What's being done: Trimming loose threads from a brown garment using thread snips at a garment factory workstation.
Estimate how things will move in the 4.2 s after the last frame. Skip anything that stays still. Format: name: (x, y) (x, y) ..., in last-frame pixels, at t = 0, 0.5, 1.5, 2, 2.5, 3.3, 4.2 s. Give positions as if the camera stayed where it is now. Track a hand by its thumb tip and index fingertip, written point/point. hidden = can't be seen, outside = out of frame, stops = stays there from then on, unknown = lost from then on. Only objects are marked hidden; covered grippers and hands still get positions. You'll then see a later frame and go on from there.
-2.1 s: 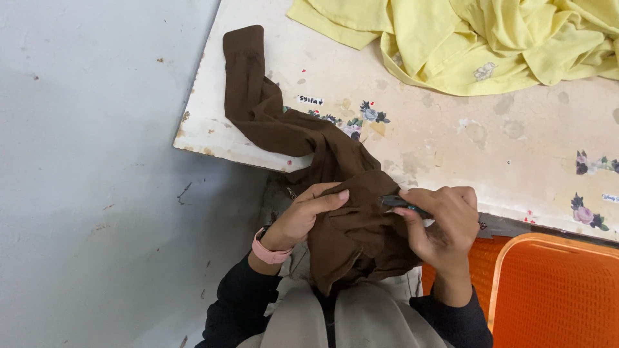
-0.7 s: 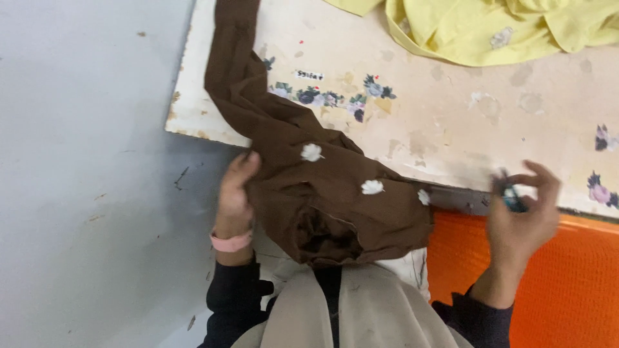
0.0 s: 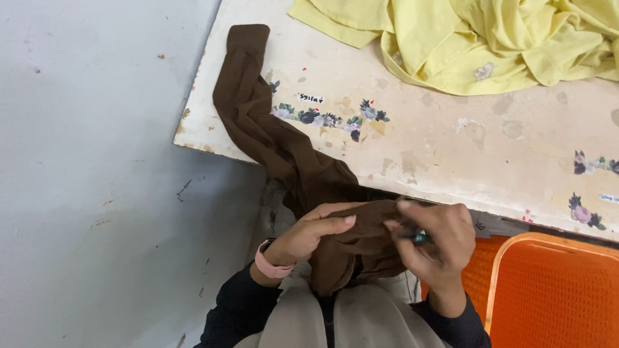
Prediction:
brown long-sleeved garment: (327, 184) (308, 173) (303, 177) (303, 178) (302, 179) (302, 185) (302, 187)
black and teal thread snips: (416, 235) (432, 248) (403, 207) (400, 207) (395, 207) (409, 229) (435, 216)
left hand: (355, 218)/(381, 203) (350, 190)/(366, 185) (360, 202)/(370, 197) (363, 202)/(371, 195) (366, 205)/(371, 197) (370, 208)/(376, 204) (378, 216)/(378, 215)
right hand: (404, 225)/(407, 208) (407, 243)/(411, 238) (401, 202)/(401, 201) (392, 205)/(397, 198) (388, 204)/(390, 199) (389, 211)/(389, 212) (401, 202)/(409, 203)

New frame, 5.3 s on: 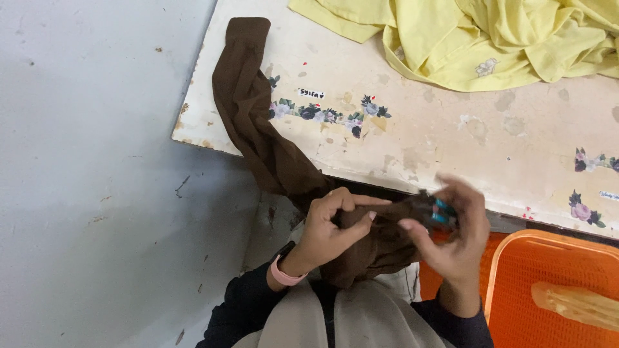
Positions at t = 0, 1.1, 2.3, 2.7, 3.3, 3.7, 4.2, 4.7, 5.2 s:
brown long-sleeved garment: (305, 184) (311, 180) (320, 190) (325, 189) (322, 189) stops
black and teal thread snips: (438, 213) (430, 245) (422, 233) (414, 225) (409, 225) (409, 224) (408, 224) (418, 234) (453, 222)
left hand: (372, 210)/(343, 222) (321, 208)/(323, 226) (382, 215)/(374, 175) (392, 223)/(381, 174) (384, 224)/(367, 174) (384, 229)/(365, 177) (380, 228)/(349, 175) (381, 233)/(364, 186) (385, 237)/(365, 185)
right hand: (405, 213)/(427, 195) (411, 230)/(425, 213) (409, 241)/(420, 222) (407, 223)/(412, 220) (400, 222)/(406, 214) (402, 221)/(406, 214) (399, 222)/(406, 212) (408, 217)/(401, 217) (458, 221)/(445, 213)

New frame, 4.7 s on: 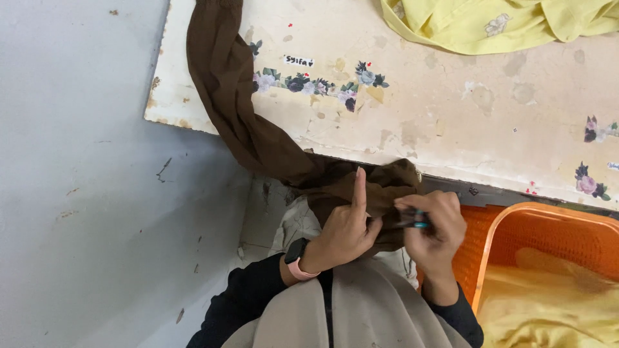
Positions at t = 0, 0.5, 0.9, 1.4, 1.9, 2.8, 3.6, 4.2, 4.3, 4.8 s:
brown long-sleeved garment: (313, 174) (310, 174) (312, 176) (309, 185) (308, 176) (308, 175) (307, 176) (351, 186) (299, 171) (334, 193)
black and teal thread snips: (416, 220) (454, 204) (425, 221) (478, 227) (408, 212) (403, 213) (424, 230) (442, 212) (435, 219) (489, 208)
left hand: (376, 217)/(358, 168) (380, 222)/(359, 167) (372, 208)/(353, 154) (350, 230)/(346, 195) (360, 208)/(349, 161) (360, 199)/(344, 155) (361, 207)/(346, 165) (357, 194)/(355, 168) (375, 209)/(383, 176) (320, 172)/(333, 167)
right hand: (406, 202)/(398, 203) (459, 202)/(445, 195) (414, 218)/(409, 208) (471, 216)/(470, 200) (400, 210)/(406, 202) (400, 211)/(402, 203) (404, 214)/(398, 218) (434, 208)/(427, 193) (425, 212)/(416, 195) (454, 206)/(453, 205)

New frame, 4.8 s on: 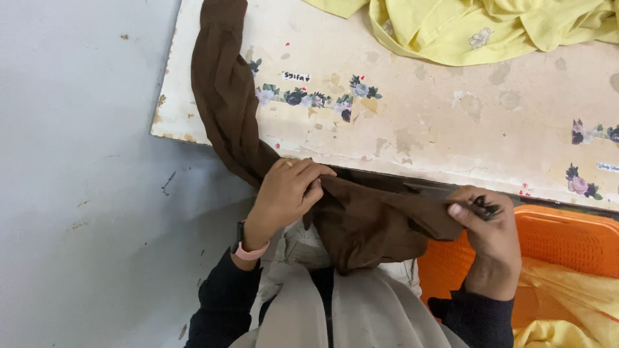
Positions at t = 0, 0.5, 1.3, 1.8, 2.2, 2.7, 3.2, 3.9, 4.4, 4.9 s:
brown long-sleeved garment: (334, 198) (302, 178) (305, 179) (303, 180) (304, 181) (287, 176) (293, 177) (296, 179) stops
black and teal thread snips: (483, 207) (464, 193) (417, 211) (397, 215) (381, 211) (458, 215) (453, 196) (383, 207) (384, 206) (384, 212)
left hand: (320, 178)/(332, 173) (358, 208)/(353, 200) (381, 207)/(344, 214) (374, 208)/(351, 218) (379, 213)/(355, 219) (341, 201)/(354, 184) (353, 216)/(338, 203) (369, 211)/(348, 203) (366, 214)/(361, 197) (368, 213)/(355, 198)
right hand: (450, 207)/(449, 206) (438, 181)/(442, 185) (403, 208)/(406, 204) (384, 214)/(395, 205) (376, 210)/(386, 206) (432, 210)/(435, 211) (439, 184)/(441, 189) (383, 208)/(390, 201) (389, 206)/(398, 202) (388, 213)/(394, 208)

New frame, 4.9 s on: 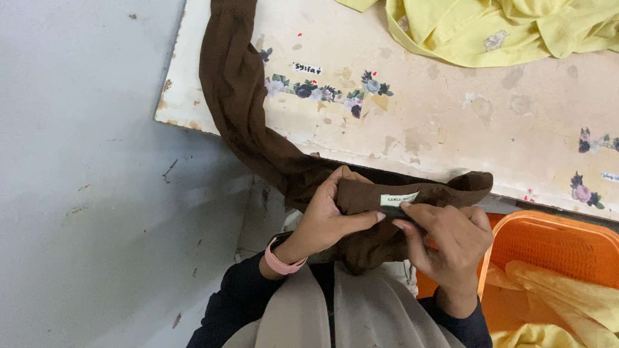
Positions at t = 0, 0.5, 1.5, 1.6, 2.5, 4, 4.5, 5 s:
black and teal thread snips: (396, 213) (387, 239) (389, 208) (389, 209) (421, 224) (433, 215) (406, 207) (403, 211)
left hand: (379, 213)/(367, 197) (382, 217)/(373, 192) (381, 214)/(377, 178) (382, 213)/(377, 181) (381, 213)/(376, 179) (377, 211)/(368, 192) (384, 219)/(374, 192) (385, 222)/(381, 193)
right hand: (400, 213)/(406, 208) (411, 229)/(392, 209) (398, 210)/(398, 205) (402, 208)/(397, 206) (394, 210)/(406, 190) (423, 214)/(440, 201) (410, 207)/(418, 204) (417, 211)/(415, 210)

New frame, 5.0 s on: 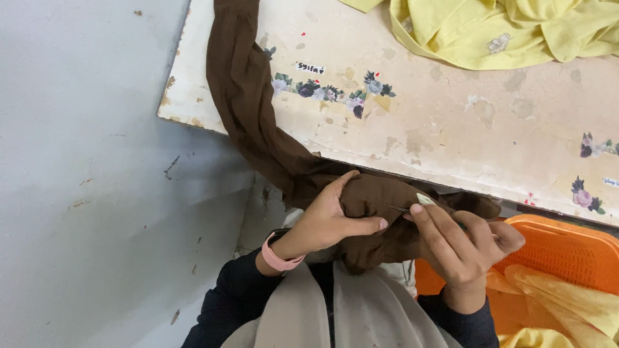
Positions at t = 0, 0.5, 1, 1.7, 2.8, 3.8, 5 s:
brown long-sleeved garment: (311, 174) (352, 189) (317, 172) stops
black and teal thread snips: (403, 211) (490, 219) (470, 208) (417, 216) (434, 226) (468, 259) (415, 214)
left hand: (385, 221)/(381, 192) (355, 195)/(359, 185) (385, 224)/(387, 178) (386, 227)/(375, 188) (389, 240)/(378, 203) (385, 225)/(386, 188) (381, 217)/(367, 194)
right hand: (417, 211)/(416, 210) (485, 212)/(471, 198) (448, 208)/(470, 189) (420, 216)/(426, 208) (401, 217)/(392, 186) (450, 256)/(443, 248) (421, 208)/(424, 206)

